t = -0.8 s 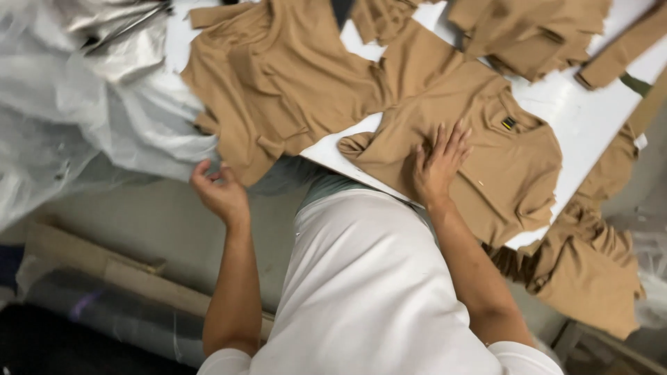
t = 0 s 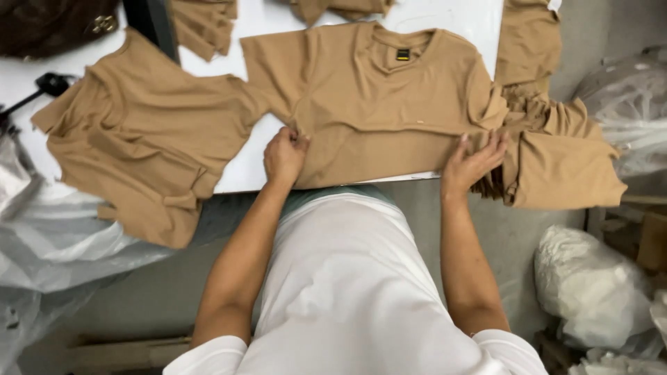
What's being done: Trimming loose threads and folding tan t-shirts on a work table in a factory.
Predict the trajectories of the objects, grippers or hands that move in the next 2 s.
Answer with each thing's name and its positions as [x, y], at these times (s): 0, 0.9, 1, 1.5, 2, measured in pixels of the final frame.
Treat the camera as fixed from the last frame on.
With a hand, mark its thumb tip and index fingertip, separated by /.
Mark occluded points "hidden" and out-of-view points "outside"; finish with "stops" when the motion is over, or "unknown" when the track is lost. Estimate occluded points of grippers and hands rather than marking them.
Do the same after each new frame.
tan t-shirt with black neck label: [380, 109] [376, 109] [384, 116] [471, 131] [462, 109]
blue-handled thread snips: [291, 135] [242, 150] [241, 160] hidden hidden
left hand: [307, 137]/[295, 138] [269, 137]/[245, 130] [297, 149]/[276, 142] [217, 108]/[228, 114] [214, 110]/[233, 122]
right hand: [465, 134]/[495, 128] [463, 142]/[494, 141] [462, 153]/[476, 151] outside outside/[643, 63]

